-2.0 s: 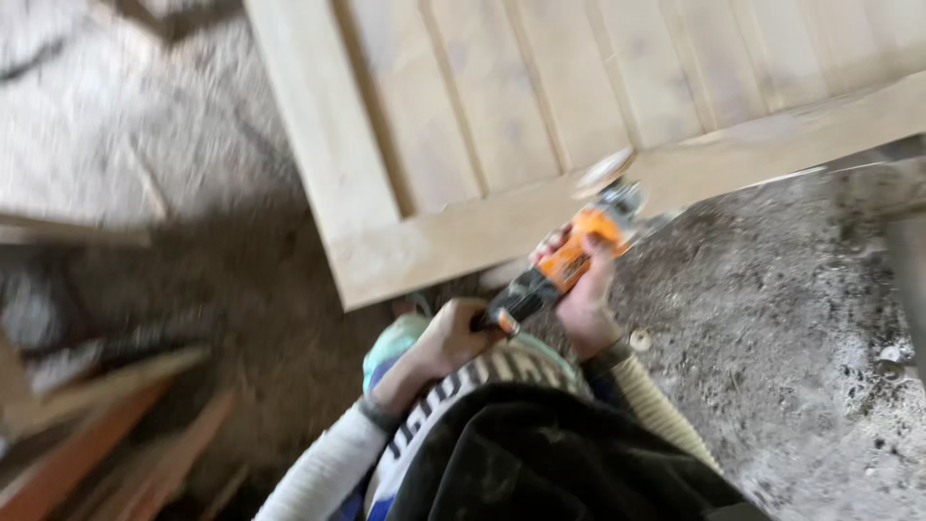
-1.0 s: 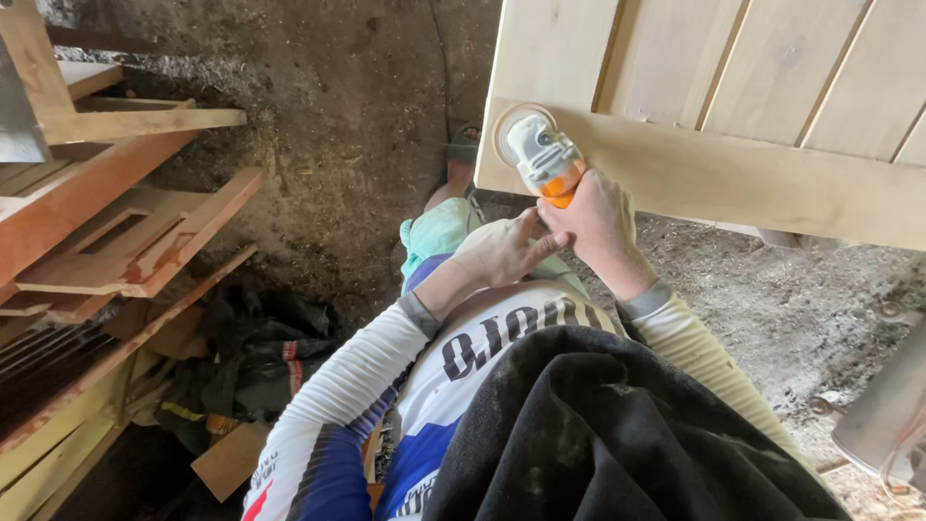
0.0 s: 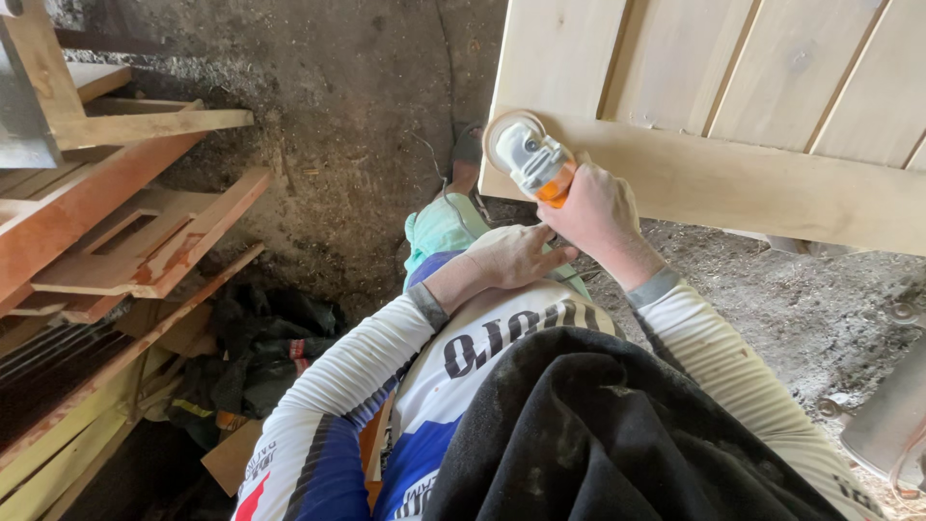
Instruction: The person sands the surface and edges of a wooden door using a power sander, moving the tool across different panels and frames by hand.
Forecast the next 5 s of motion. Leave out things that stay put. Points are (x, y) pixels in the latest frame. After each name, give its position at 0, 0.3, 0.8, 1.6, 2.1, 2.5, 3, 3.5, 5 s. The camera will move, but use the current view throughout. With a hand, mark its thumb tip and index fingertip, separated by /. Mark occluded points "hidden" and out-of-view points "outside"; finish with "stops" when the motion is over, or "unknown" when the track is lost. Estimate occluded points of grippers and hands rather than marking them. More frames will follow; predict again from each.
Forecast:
orange and silver power sander: (543, 171) (550, 157) (540, 201) (662, 220) (762, 240) (550, 187) (562, 184) (688, 189) (546, 148)
black power cord: hidden hidden hidden (647, 324) (564, 283) (494, 246) (505, 241) (601, 267) (484, 221)
left hand: (572, 253)/(550, 233) (571, 258)/(550, 223) (580, 275)/(535, 281) (543, 261)/(516, 266) (470, 199)/(450, 201) (418, 198)/(418, 197) (421, 197)/(414, 204) (522, 232)/(504, 233) (403, 180)/(383, 202)
right hand: (543, 204)/(573, 177) (548, 189)/(576, 165) (541, 231)/(570, 198) (643, 248)/(670, 231) (730, 237)/(749, 229) (542, 223)/(559, 213) (557, 214)/(581, 194) (670, 218)/(696, 205) (537, 184)/(549, 172)

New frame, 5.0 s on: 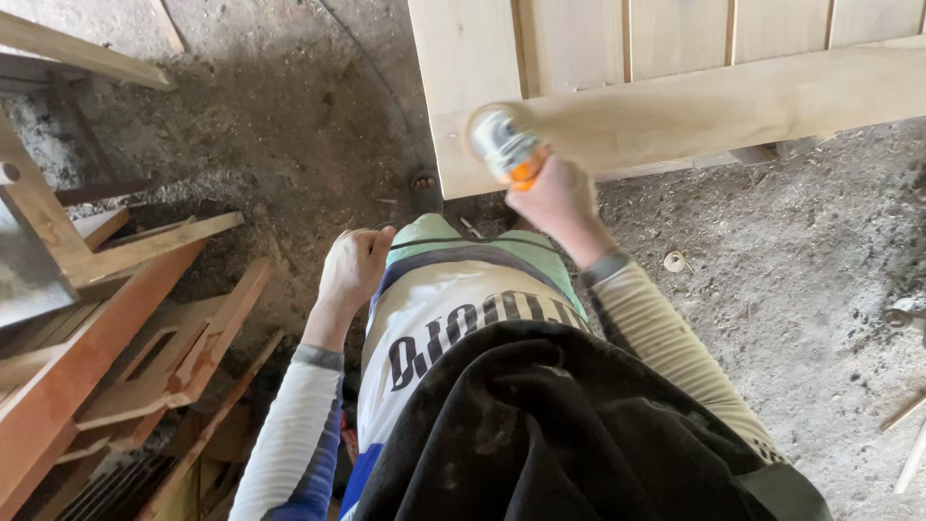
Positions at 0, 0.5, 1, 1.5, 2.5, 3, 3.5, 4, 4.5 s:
orange and silver power sander: (514, 156) (535, 200) (659, 186) (727, 185) (610, 152) (499, 181) (634, 171) (726, 166) (812, 162)
black power cord: (477, 242) (492, 242) (594, 233) (667, 257) (571, 244) (507, 232) (592, 236) (659, 258) (693, 274)
left hand: (391, 229)/(381, 254) (410, 228)/(397, 248) (496, 232)/(477, 247) (551, 241)/(528, 253) (479, 242)/(459, 249) (434, 244)/(417, 254) (501, 238)/(479, 248) (543, 241)/(523, 249) (561, 250)/(542, 252)
right hand: (516, 192)/(524, 177) (541, 226)/(557, 205) (662, 219)/(680, 195) (721, 218)/(738, 197) (600, 186)/(618, 163) (508, 216)/(527, 186) (630, 206)/(652, 180) (713, 200)/(736, 179) (787, 191)/(811, 170)

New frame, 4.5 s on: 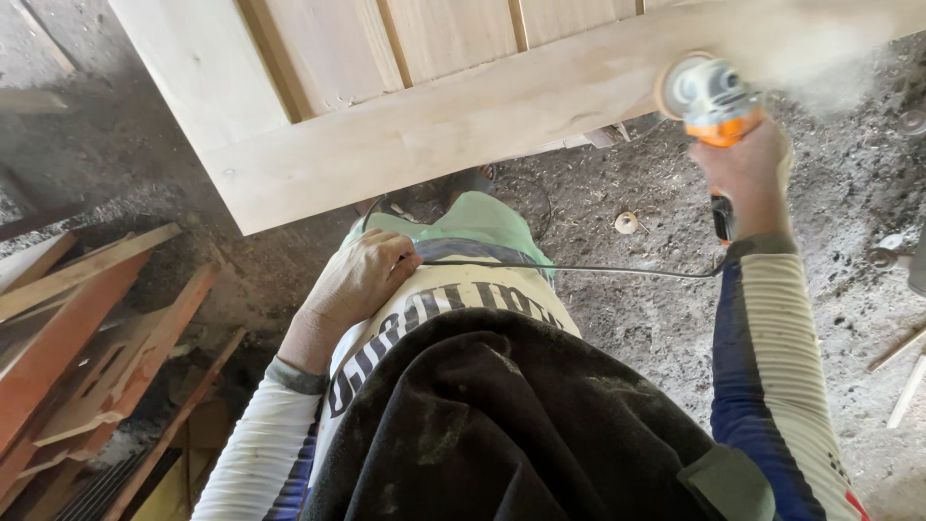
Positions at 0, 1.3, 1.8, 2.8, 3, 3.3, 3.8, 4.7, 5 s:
orange and silver power sander: (719, 117) (347, 186) (499, 155) (722, 90) (616, 110) (416, 158) (347, 186) (649, 92) (754, 77)
black power cord: (564, 268) (322, 256) (437, 250) (478, 236) (436, 256) (386, 236) (323, 241) (514, 243) (553, 248)
left hand: (417, 258)/(404, 260) (272, 279)/(262, 282) (340, 247)/(323, 253) (301, 210)/(283, 223) (262, 237)/(247, 217) (280, 248)/(275, 217) (259, 256)/(257, 225) (379, 227)/(363, 202) (399, 237)/(379, 205)
right hand: (695, 153)/(721, 126) (360, 222)/(376, 188) (494, 194)/(519, 163) (687, 102)/(715, 91) (592, 136)/(613, 116) (420, 200)/(431, 190) (363, 220)/(380, 189) (631, 133)/(657, 117) (721, 103)/(753, 90)

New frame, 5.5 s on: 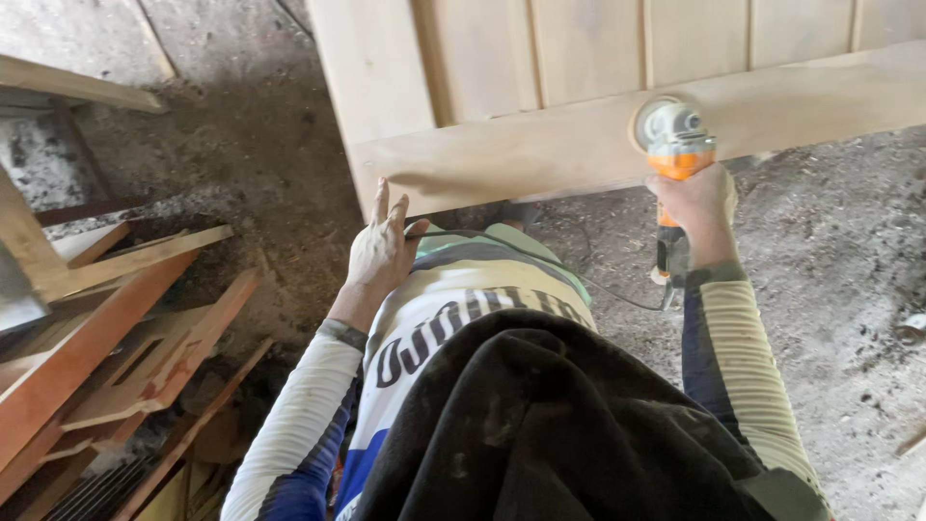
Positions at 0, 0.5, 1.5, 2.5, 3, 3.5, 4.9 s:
orange and silver power sander: (679, 156) (426, 167) (511, 164) (530, 197) (627, 162) (716, 138) (407, 131)
black power cord: (543, 260) (411, 244) (430, 256) (464, 246) (554, 259) (591, 262) (450, 260)
left hand: (421, 228)/(401, 197) (330, 235)/(308, 206) (319, 224)/(304, 195) (369, 228)/(360, 191) (451, 240)/(436, 230) (473, 241)/(453, 226) (437, 266)/(425, 252)
right hand: (650, 182)/(675, 176) (430, 200)/(449, 183) (502, 201)/(524, 194) (533, 222)/(550, 210) (619, 196)/(646, 180) (694, 168)/(717, 151) (428, 162)/(439, 144)

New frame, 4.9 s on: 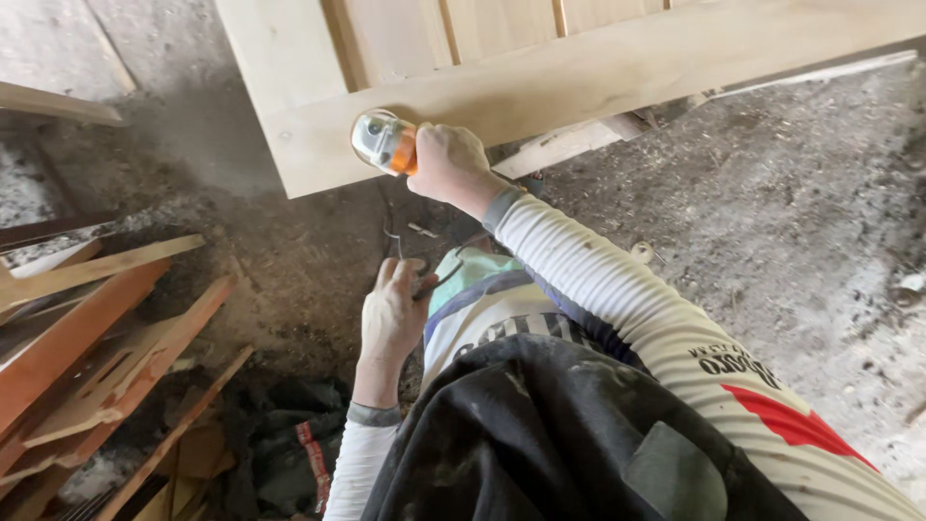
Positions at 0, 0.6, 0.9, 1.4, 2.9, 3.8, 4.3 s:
orange and silver power sander: (394, 145) (530, 124) (582, 127) (716, 118) (515, 131) (599, 144) (458, 180)
black power cord: (449, 275) (520, 247) (569, 242) (620, 257) (490, 233) (538, 246) (474, 253)
left hand: (435, 283)/(421, 269) (486, 245)/(470, 229) (490, 244)/(476, 228) (502, 240)/(488, 222) (420, 238)/(377, 213) (440, 229)/(400, 196) (429, 268)/(426, 273)
right hand: (418, 174)/(428, 155) (539, 157)/(557, 141) (583, 159)/(602, 146) (695, 158)/(724, 143) (523, 172)/(541, 157) (594, 183)/(618, 173) (475, 208)/(489, 191)

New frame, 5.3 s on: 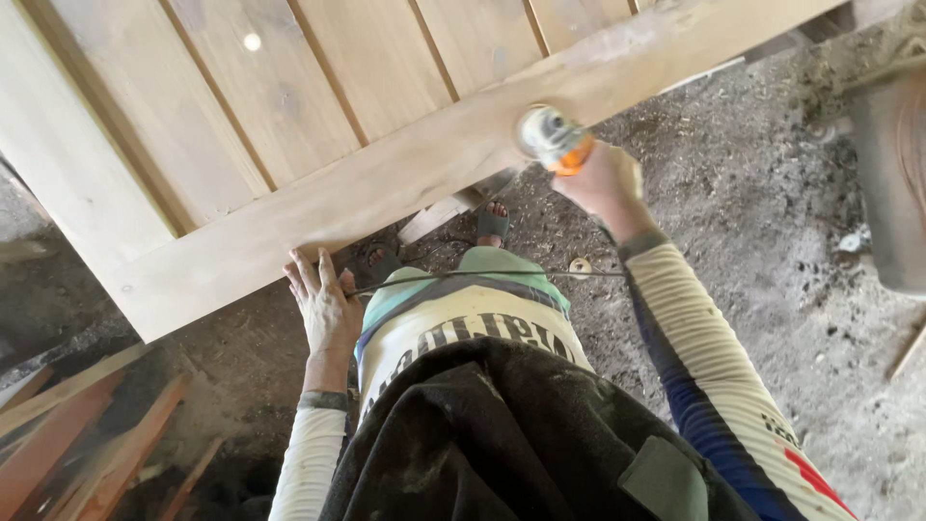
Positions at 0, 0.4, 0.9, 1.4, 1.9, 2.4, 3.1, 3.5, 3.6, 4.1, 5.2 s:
orange and silver power sander: (561, 143) (679, 100) (423, 178) (394, 191) (483, 153) (551, 122) (638, 82) (800, 34) (773, 44) (469, 165) (613, 116)
black power cord: (485, 272) (507, 273) (434, 263) (422, 255) (496, 238) (533, 225) (596, 218) (635, 229) (624, 228) (539, 241) (586, 218)
left hand: (349, 272)/(323, 249) (338, 283)/(319, 261) (339, 290)/(324, 259) (326, 286)/(317, 268) (411, 248)/(385, 227) (435, 239)/(403, 230) (475, 255)/(477, 249) (479, 259)/(483, 246) (470, 257)/(481, 243) (487, 262)/(492, 250) (481, 229)/(480, 227)
right hand: (559, 182)/(576, 163) (648, 127)/(680, 117) (435, 205)/(449, 192) (420, 213)/(429, 191) (505, 176)/(518, 149) (568, 148)/(586, 127) (641, 126)/(659, 101) (760, 62)/(792, 46) (737, 73)/(770, 55) (489, 187)/(499, 171) (619, 156)/(635, 128)

